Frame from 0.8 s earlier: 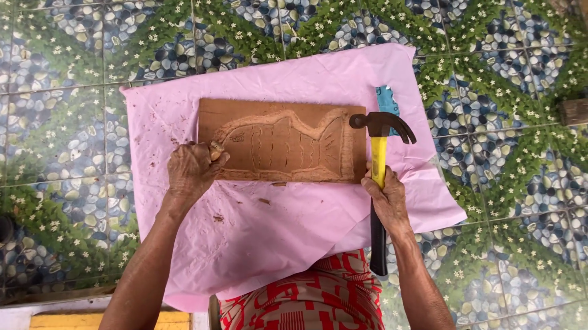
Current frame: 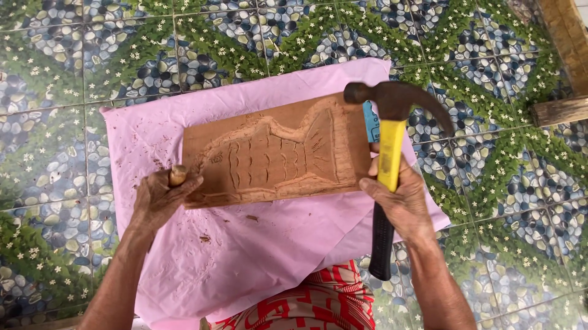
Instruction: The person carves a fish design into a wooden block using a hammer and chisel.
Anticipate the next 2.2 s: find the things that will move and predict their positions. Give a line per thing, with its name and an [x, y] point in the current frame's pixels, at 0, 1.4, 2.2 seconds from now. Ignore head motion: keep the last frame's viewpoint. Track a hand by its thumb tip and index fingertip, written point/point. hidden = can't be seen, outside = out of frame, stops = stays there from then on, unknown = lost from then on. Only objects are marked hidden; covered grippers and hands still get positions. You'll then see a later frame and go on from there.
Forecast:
carved wooden block: [277, 151] [331, 111] [329, 113]
claw hammer with yellow and black handle: [390, 165] [479, 110] [475, 127]
wooden-handled chisel: [177, 175] [240, 170] [249, 195]
left hand: [204, 179]/[194, 187] [269, 170]/[264, 167] [265, 195]/[273, 184]
right hand: [356, 179]/[371, 170] [438, 102]/[460, 84] [440, 108]/[459, 92]

